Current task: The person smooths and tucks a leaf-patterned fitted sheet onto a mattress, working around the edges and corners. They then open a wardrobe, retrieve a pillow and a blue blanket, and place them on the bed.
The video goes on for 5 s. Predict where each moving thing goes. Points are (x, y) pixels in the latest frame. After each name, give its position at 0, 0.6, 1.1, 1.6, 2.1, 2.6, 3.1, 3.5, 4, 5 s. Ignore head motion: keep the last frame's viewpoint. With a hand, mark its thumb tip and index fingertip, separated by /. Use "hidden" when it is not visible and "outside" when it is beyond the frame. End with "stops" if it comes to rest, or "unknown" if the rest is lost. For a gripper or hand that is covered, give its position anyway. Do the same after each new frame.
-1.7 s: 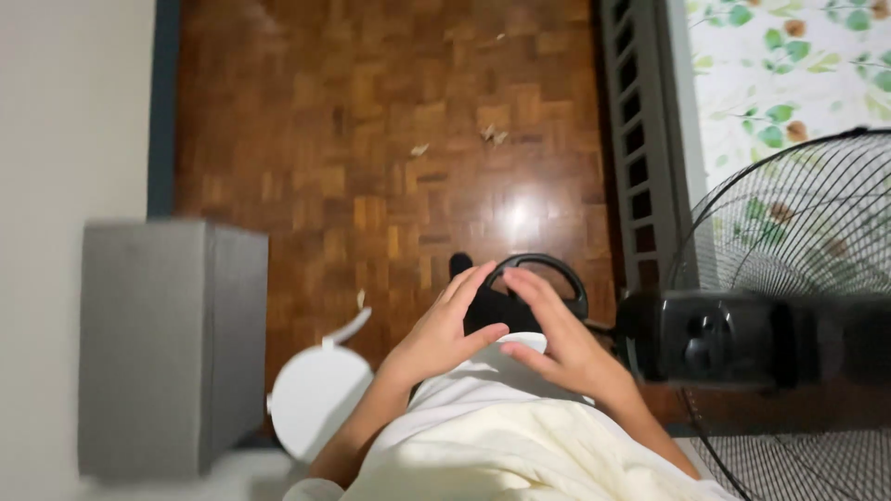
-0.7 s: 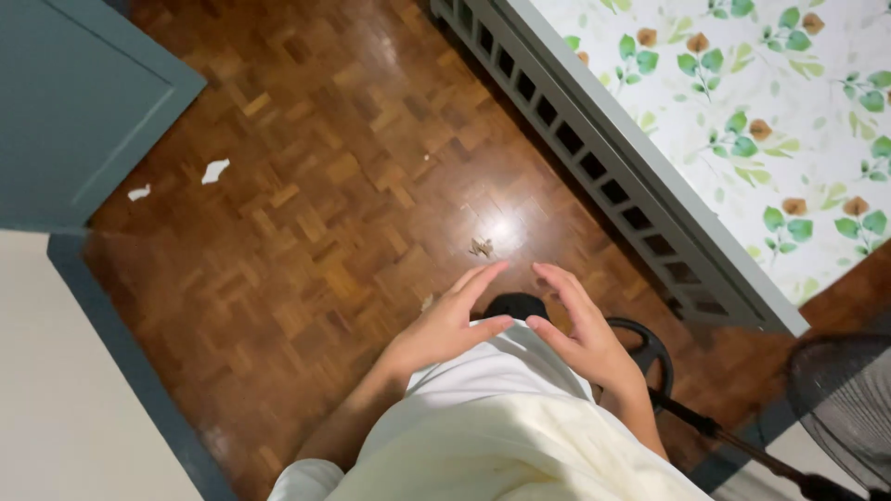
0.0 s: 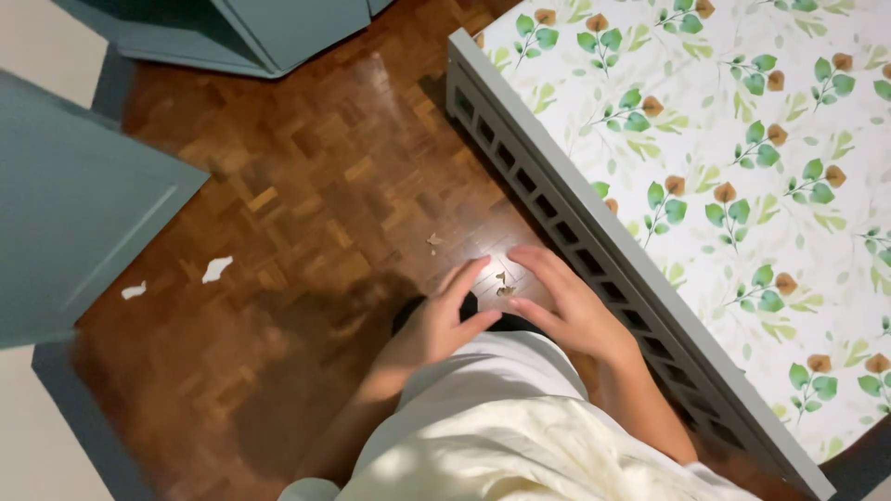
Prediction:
left hand: (499, 318)/(491, 259) (368, 32)/outside outside outside outside outside outside outside outside outside
right hand: (514, 304)/(508, 256) (362, 27)/outside outside outside outside outside outside outside outside outside

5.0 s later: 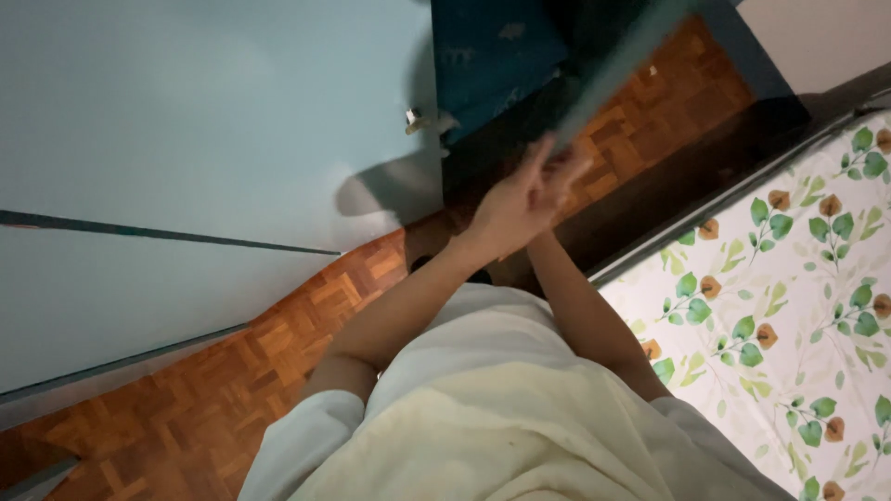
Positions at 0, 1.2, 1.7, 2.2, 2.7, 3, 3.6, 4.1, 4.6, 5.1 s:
blue-gray wardrobe door: (613, 77) (714, 47) stops
blue-gray wardrobe door: (237, 118) (237, 118) (261, 129) (279, 330) (272, 87) stops
white feather-print pillow: hidden hidden (309, 115) (309, 115) (309, 115) (309, 115) (335, 85) (409, 49) (516, 78) (624, 252)
left hand: (559, 205)/(545, 138) (505, 214)/(491, 180) (537, 182)/(525, 177) (531, 195)/(512, 182) (411, 169)/(408, 160) (288, 139)/(263, 136) (338, 115)/(336, 126) outside/(417, 22) (604, 55)/(592, 71) (694, 212)/(695, 214)
right hand: (558, 143)/(569, 133) (416, 126)/(431, 77) (437, 177)/(435, 142) (473, 259)/(449, 258) (455, 119)/(444, 114) (401, 67)/(412, 54) (419, 100)/(426, 111) (532, 15)/(521, 9) (666, 91)/(659, 89) (751, 313)/(756, 310)

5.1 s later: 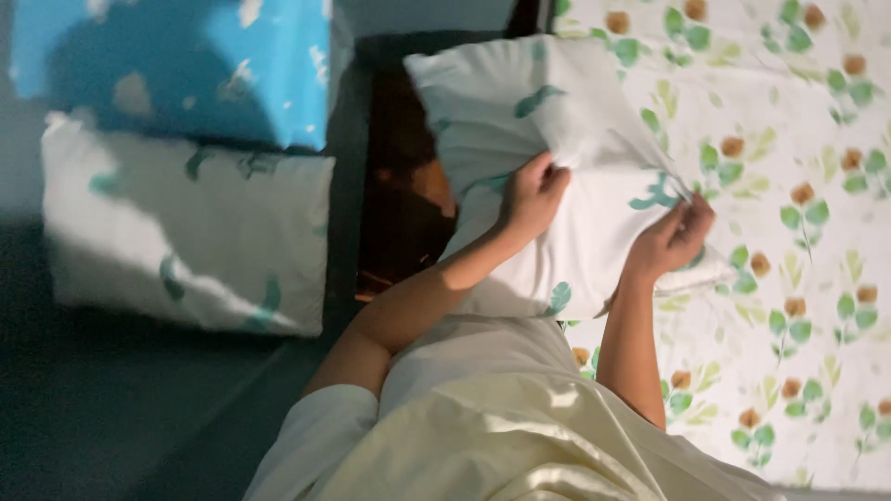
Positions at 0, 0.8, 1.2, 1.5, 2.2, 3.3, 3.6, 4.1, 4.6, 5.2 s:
white feather-print pillow: (557, 174) outside stops
white feather-print pillow: (188, 234) (188, 234) (188, 234) (188, 234) (188, 234) outside outside (114, 24) (120, 46) (181, 3)
left hand: (563, 175)/(565, 173) (613, 151)/(625, 103) (429, 60)/(405, 27) (300, 42)/(273, 36) (298, 53)/(297, 79) (286, 41)/(330, 72) (278, 35)/(293, 23) outside/(270, 14) (278, 14)/(278, 35) (470, 28)/(502, 41)
right hand: (685, 203)/(688, 196) (626, 153)/(653, 135) (426, 34)/(431, 4) (272, 1)/outside (252, 1)/outside (268, 1)/(252, 43) outside/(236, 28) outside/(174, 50) (181, 54)/(195, 69) (329, 147)/(332, 154)

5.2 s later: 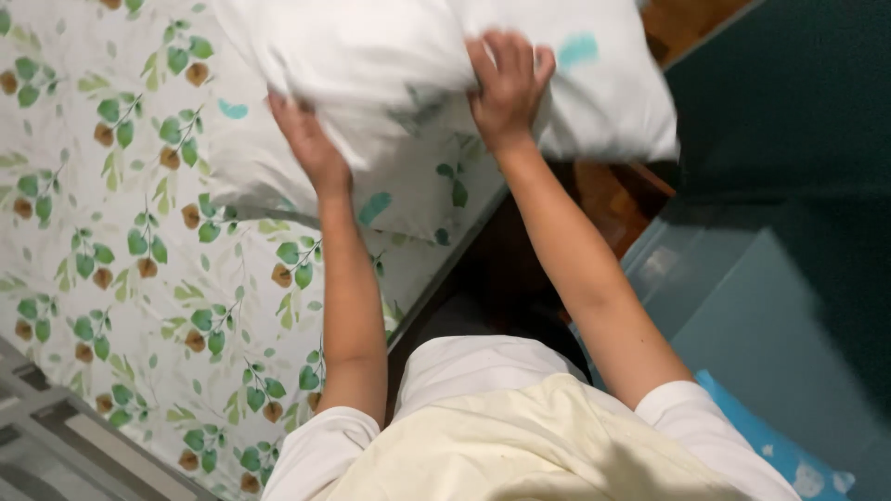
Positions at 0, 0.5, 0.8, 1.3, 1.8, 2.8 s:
white feather-print pillow: (452, 49) (375, 43) stops
folded blue cloud-print blanket: (780, 445) (780, 445) (780, 445) (780, 445) (780, 445) (537, 356)
left hand: (303, 111)/(278, 84) (476, 199)/(459, 162) (491, 203)/(488, 167) (513, 256)/(528, 233) (478, 277)/(488, 276) (502, 277)/(502, 262)
right hand: (477, 66)/(471, 38) (482, 179)/(495, 145) (519, 238)/(544, 209) (544, 300)/(583, 306) (487, 318)/(527, 338) (445, 301)/(486, 339)

